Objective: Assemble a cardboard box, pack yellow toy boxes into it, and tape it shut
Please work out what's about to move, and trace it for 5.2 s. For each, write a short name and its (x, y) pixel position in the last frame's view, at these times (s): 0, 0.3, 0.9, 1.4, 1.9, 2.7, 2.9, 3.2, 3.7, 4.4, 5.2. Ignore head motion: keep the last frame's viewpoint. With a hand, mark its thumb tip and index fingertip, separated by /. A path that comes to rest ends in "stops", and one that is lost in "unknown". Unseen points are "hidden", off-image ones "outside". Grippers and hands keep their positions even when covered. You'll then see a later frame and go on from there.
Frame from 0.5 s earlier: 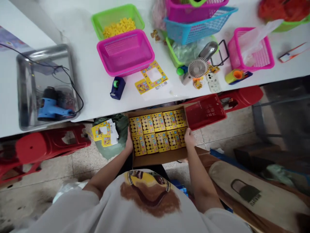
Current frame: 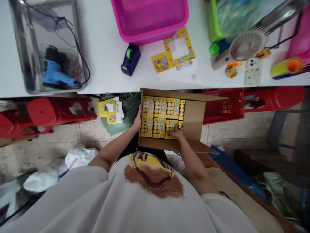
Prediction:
brown cardboard box: (170, 120) (171, 119) (168, 118) (166, 119) (167, 119) (167, 117) (168, 115) (168, 114) (167, 115) (169, 118) (170, 119)
right hand: (165, 131)/(176, 124) (160, 136)/(174, 125) (181, 139)/(181, 134) (173, 133)/(183, 126) (171, 139)/(181, 125) (177, 127)/(181, 125) (182, 129)/(186, 127) (177, 128)/(183, 121) (180, 114)/(179, 112) (170, 118)/(168, 115) (167, 120)/(167, 117)

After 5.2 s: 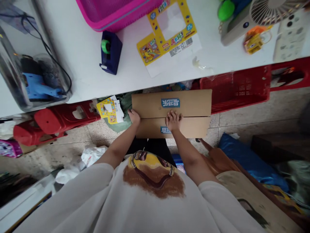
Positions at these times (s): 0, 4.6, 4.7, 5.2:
brown cardboard box: (171, 115) (163, 116) stops
orange and blue packing tape dispenser: hidden (186, 159) (165, 156) (131, 125)
left hand: (129, 113)/(128, 111) (156, 125)/(161, 118) (154, 125)/(159, 118) (164, 127)/(163, 124)
right hand: (166, 118)/(167, 114) (203, 145)/(187, 138) (186, 143)/(179, 137) (146, 129)/(147, 125)

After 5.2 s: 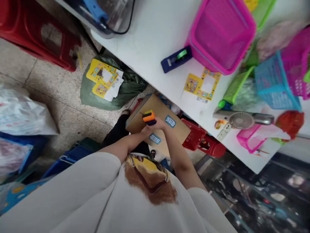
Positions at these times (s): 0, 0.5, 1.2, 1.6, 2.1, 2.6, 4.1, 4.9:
left hand: (153, 133)/(153, 131) (138, 125)/(140, 126) (146, 115)/(145, 116) (146, 121)/(145, 123) (133, 127)/(136, 118) (142, 129)/(147, 122) (138, 124)/(143, 118) (134, 114)/(135, 112)

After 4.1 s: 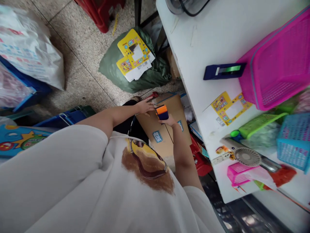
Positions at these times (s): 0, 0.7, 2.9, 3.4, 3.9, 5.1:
orange and blue packing tape dispenser: (162, 113) (162, 111) (160, 109) (160, 110) (160, 110) (173, 134)
left hand: (149, 116)/(156, 112) (150, 105)/(151, 103) (159, 105)/(157, 103) (147, 107)/(148, 107) (159, 129)/(160, 127) (156, 127)/(162, 124)
right hand: (156, 122)/(160, 119) (157, 120)/(161, 118) (156, 117)/(158, 117) (156, 116)/(158, 116) (154, 115)/(158, 116) (169, 144)/(172, 135)

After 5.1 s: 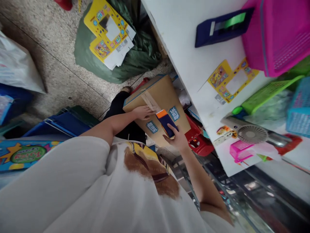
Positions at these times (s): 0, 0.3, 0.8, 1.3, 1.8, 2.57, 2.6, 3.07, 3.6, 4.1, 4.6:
orange and blue packing tape dispenser: (167, 123) (183, 142) (186, 153) (185, 147) (186, 148) (186, 149) (185, 148) (187, 149) (190, 160) (233, 154) (237, 154)
left hand: (149, 118)/(155, 113) (149, 117)/(155, 112) (150, 115)/(153, 109) (150, 115)/(150, 108) (153, 125)/(158, 118) (157, 127)/(171, 115) (157, 127)/(170, 115) (157, 127)/(163, 120) stops
right hand: (164, 135)/(166, 124) (178, 148)/(179, 141) (182, 159)/(181, 154) (181, 151)/(180, 146) (178, 150)/(178, 145) (178, 149)/(178, 143) (177, 149)/(177, 143) (179, 151)/(179, 144) (177, 148)/(178, 147) (219, 147)/(226, 149) (197, 140)/(192, 135)

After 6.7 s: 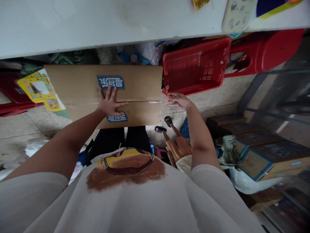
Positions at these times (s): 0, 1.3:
brown cardboard box: (108, 96) (118, 99)
left hand: (125, 114)/(124, 101) (129, 112)/(131, 99)

